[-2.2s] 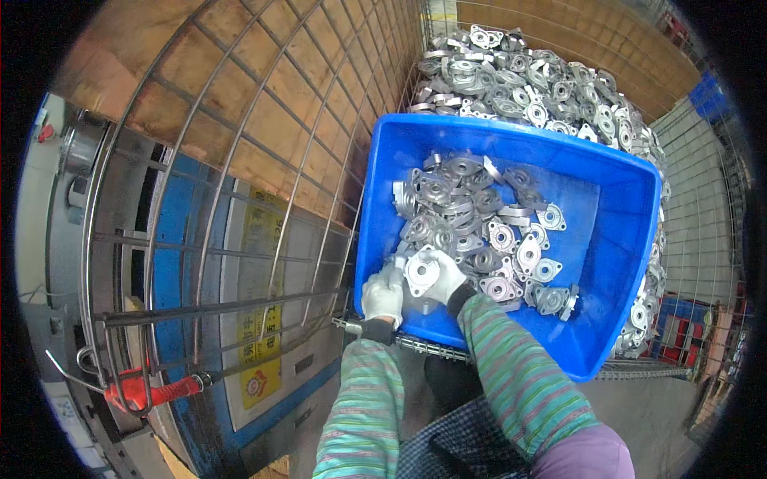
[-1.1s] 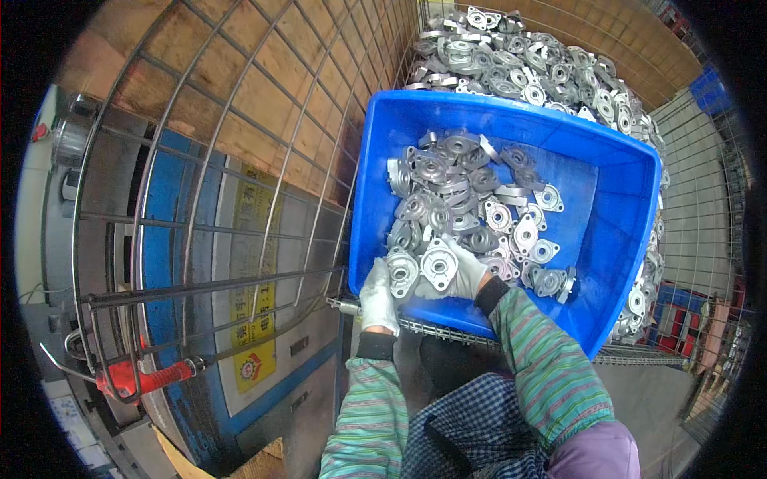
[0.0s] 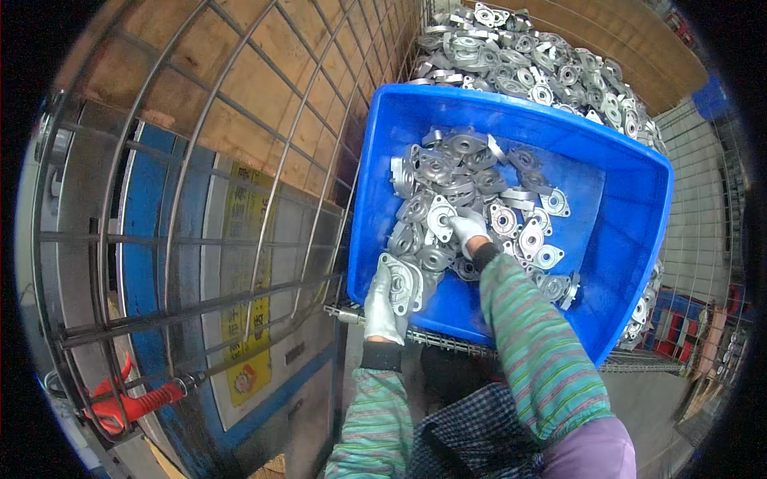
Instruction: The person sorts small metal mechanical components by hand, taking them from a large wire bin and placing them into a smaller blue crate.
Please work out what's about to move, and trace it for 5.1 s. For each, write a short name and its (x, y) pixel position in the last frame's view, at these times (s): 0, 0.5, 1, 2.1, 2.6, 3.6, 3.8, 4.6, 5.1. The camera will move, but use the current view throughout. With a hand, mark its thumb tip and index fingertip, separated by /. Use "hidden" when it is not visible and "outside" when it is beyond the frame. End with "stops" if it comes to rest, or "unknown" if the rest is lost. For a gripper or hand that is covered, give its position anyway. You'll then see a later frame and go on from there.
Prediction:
silver oval metal flange: (397, 284) (395, 284) (392, 283) (440, 265) (600, 105) hidden hidden hidden hidden
silver oval metal flange: (442, 219) (410, 252) (380, 285) hidden hidden hidden hidden hidden hidden
silver oval metal flange: hidden hidden hidden hidden hidden hidden (438, 176) (432, 245) (418, 292)
left hand: (384, 268)/(393, 261) (390, 272)/(397, 262) (370, 275)/(384, 263) (438, 256)/(403, 235) (443, 293)/(419, 267) (437, 299)/(427, 285) (439, 299)/(429, 284) (389, 260)/(408, 250) (386, 279)/(414, 267)
right hand: (446, 220)/(450, 209) (419, 258)/(416, 251) (423, 205)/(420, 191) (453, 235)/(425, 240) (617, 97)/(595, 76) (438, 166)/(438, 151) (443, 165)/(443, 157) (442, 244)/(438, 244) (457, 186)/(465, 189)

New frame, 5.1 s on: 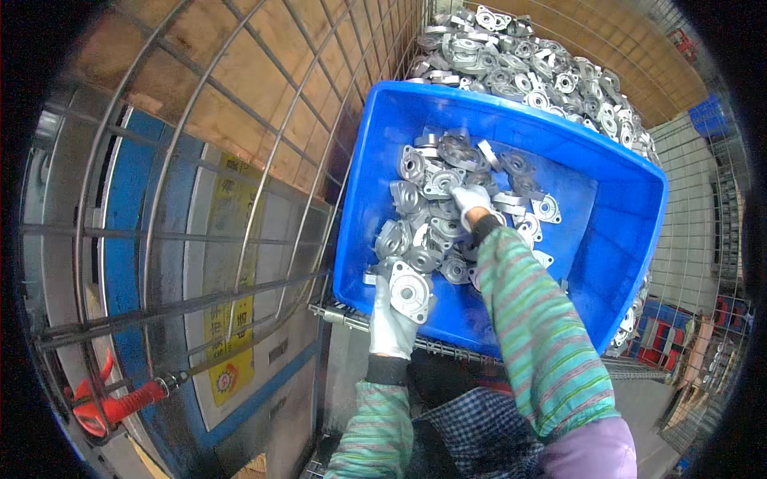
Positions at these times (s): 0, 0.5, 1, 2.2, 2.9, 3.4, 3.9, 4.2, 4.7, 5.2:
silver oval metal flange: (443, 183) (427, 244) (415, 289) (409, 288) (414, 325) (412, 323) (411, 327) (420, 353) (447, 387) (562, 387)
silver oval metal flange: hidden (457, 153) (462, 156) (447, 260) (436, 323) (432, 326) (433, 336) (445, 373) (487, 428) hidden
silver oval metal flange: hidden hidden hidden hidden (528, 253) (527, 235) (507, 274) (511, 330) (538, 382) (569, 381)
left hand: (377, 277)/(405, 267) (374, 277)/(404, 265) (403, 289)/(403, 267) (394, 282)/(400, 266) (414, 320)/(394, 291) (403, 331)/(396, 301) (402, 333)/(398, 305) (409, 357)/(407, 327) (433, 392)/(436, 364) (578, 397)/(562, 360)
right hand: (452, 188)/(460, 191) (439, 246)/(435, 237) (471, 166)/(471, 170) (469, 236)/(457, 231) (446, 285)/(432, 275) (507, 243)/(532, 222) (527, 263)/(499, 246) (527, 297)/(485, 294) (555, 321)/(507, 327) (560, 347)/(551, 333)

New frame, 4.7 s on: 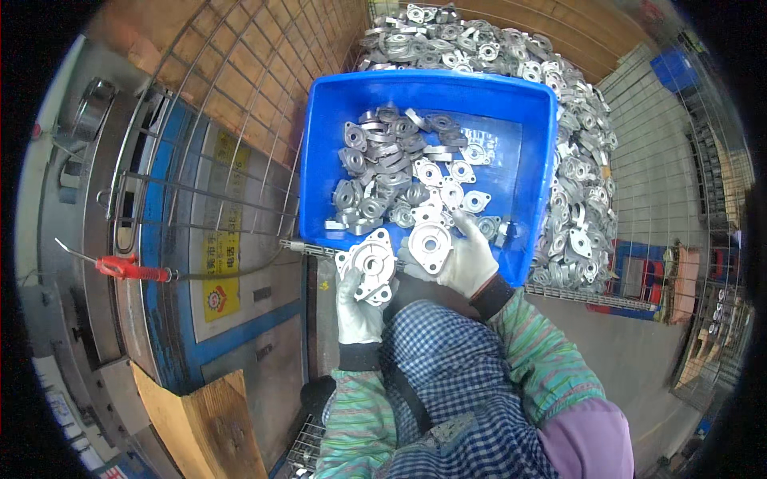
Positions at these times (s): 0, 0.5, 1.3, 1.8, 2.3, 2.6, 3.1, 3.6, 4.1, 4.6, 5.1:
silver oval metal flange: (367, 267) (476, 268) hidden hidden hidden hidden hidden hidden hidden hidden hidden
silver oval metal flange: (429, 244) (499, 277) hidden hidden hidden hidden hidden hidden hidden hidden hidden
bunch of silver metal flanges: (493, 229) (493, 229) (493, 229) (478, 224) (479, 225) (475, 222) (476, 224) (435, 270) (436, 306) (444, 306) (440, 316)
left hand: (355, 269)/(362, 257) (499, 280)/(469, 244) (454, 285)/(437, 270) (444, 290)/(432, 270) (446, 285)/(434, 266) (446, 287)/(436, 268) (444, 285)/(435, 268) (385, 248)/(400, 240) (374, 283)/(401, 269) (395, 292)/(409, 281) (424, 307)/(414, 290)
right hand: (457, 214)/(416, 223) (496, 259)/(481, 246) (581, 210)/(569, 203) (477, 227)/(476, 223) (475, 236)/(476, 214) (475, 239)/(476, 214) (471, 236)/(471, 221) (442, 269)/(415, 247) (469, 288)/(454, 283) (478, 272)/(460, 271) (435, 329)/(437, 297)

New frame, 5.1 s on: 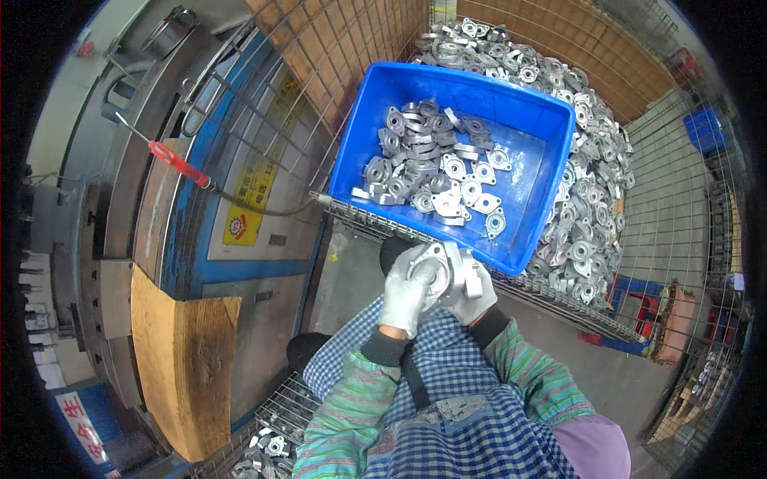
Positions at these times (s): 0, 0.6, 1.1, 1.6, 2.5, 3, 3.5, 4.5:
bunch of silver metal flanges: (446, 271) (448, 271) (435, 271) (424, 278) (468, 273) (589, 241) hidden hidden
left hand: (433, 262)/(425, 249) (409, 266)/(409, 257) (391, 266)/(398, 260) (387, 269)/(400, 262) (473, 269)/(447, 235) (431, 260)/(426, 250) (433, 254)/(425, 243) (425, 264)/(425, 250)
right hand: (437, 290)/(443, 263) (477, 264)/(457, 252) (476, 253)/(447, 248) (453, 267)/(444, 258) (470, 272)/(454, 256) (610, 236)/(600, 227) (480, 186)/(478, 185) (423, 211)/(437, 204)

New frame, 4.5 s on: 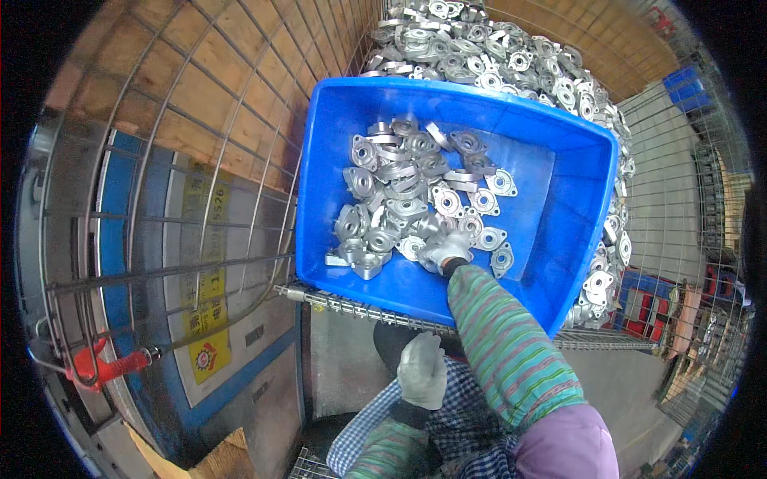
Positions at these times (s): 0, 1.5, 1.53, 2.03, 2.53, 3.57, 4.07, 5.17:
bunch of silver metal flanges: (437, 243) (435, 415) (439, 418) (432, 430) (435, 423) (586, 340) hidden hidden
bunch of silver metal flanges: hidden hidden hidden (370, 267) (370, 267) (370, 267) (370, 267) (351, 244)
left hand: (438, 353)/(436, 340) (394, 413)/(394, 381) (391, 410)/(396, 379) unknown
right hand: (418, 252)/(432, 235) (443, 399)/(438, 365) (445, 403)/(436, 371) (489, 386)/(448, 386) (493, 383)/(446, 385) (586, 330)/(575, 316) (605, 235)/(597, 223) (348, 255)/(347, 238)

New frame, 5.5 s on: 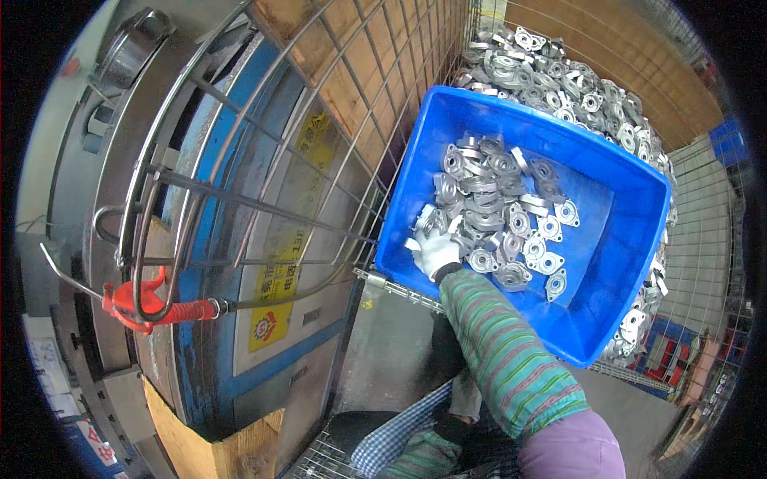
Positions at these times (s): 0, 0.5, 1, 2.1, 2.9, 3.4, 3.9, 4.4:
bunch of silver metal flanges: (428, 237) (431, 234) (444, 238) (485, 410) (493, 431) stops
left hand: (474, 374)/(483, 365) (478, 374)/(487, 367) (486, 363)/(492, 360) (442, 404)/(479, 377) (416, 413)/(463, 398) (413, 405)/(451, 394) (411, 413)/(462, 394) (426, 426)/(458, 390)
right hand: (422, 252)/(422, 231) (422, 250)/(424, 231) (437, 250)/(447, 229) (480, 395)/(493, 363) (559, 363)/(527, 370) stops

